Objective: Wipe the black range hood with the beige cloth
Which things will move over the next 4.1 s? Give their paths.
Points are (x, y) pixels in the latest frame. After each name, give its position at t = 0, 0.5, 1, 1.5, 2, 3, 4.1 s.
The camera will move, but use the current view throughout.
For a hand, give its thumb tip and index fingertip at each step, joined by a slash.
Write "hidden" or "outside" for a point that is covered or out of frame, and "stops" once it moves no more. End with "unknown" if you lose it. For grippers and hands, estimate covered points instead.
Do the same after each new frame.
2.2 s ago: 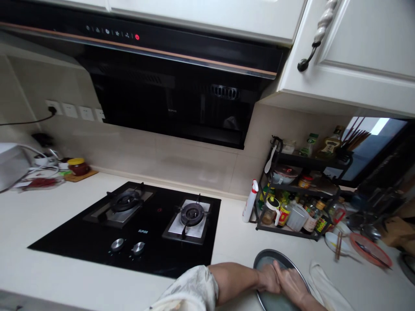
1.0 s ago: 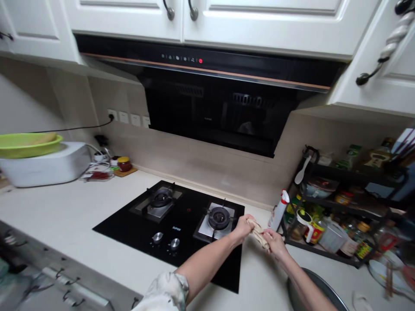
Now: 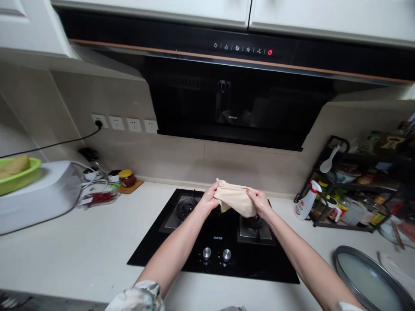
beige cloth: (235, 198) (235, 195) (280, 157) (242, 118) (197, 72) (340, 74) (149, 52)
right hand: (245, 189)/(245, 193) (238, 189)/(236, 189) (299, 150)/(294, 153) unknown

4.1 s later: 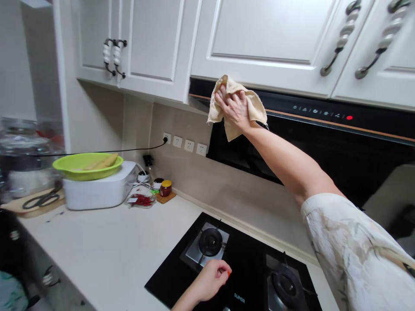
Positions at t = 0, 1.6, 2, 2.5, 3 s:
beige cloth: (237, 105) outside (388, 144) (253, 111) (200, 98)
left hand: (228, 276)/(231, 276) (328, 149)/(333, 115) (282, 226)/(287, 219) (209, 240)/(213, 245) (198, 249)/(207, 250)
right hand: (222, 101)/(215, 93) outside (370, 137)/(373, 114) (233, 106)/(228, 93) (188, 93)/(184, 86)

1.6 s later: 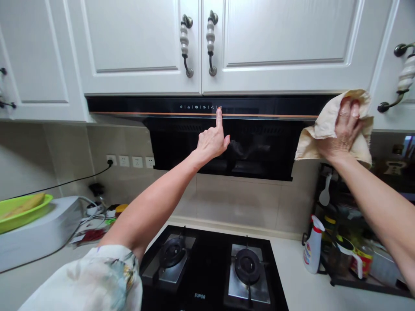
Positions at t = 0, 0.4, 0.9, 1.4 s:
beige cloth: (333, 124) (267, 122) (155, 117) (106, 115)
left hand: (226, 137)/(216, 108) (200, 216)/(209, 208) (131, 255)/(139, 258) (124, 268)/(137, 265)
right hand: (324, 117)/(339, 101) (255, 119)/(252, 101) (127, 116)/(126, 105) (84, 112)/(82, 106)

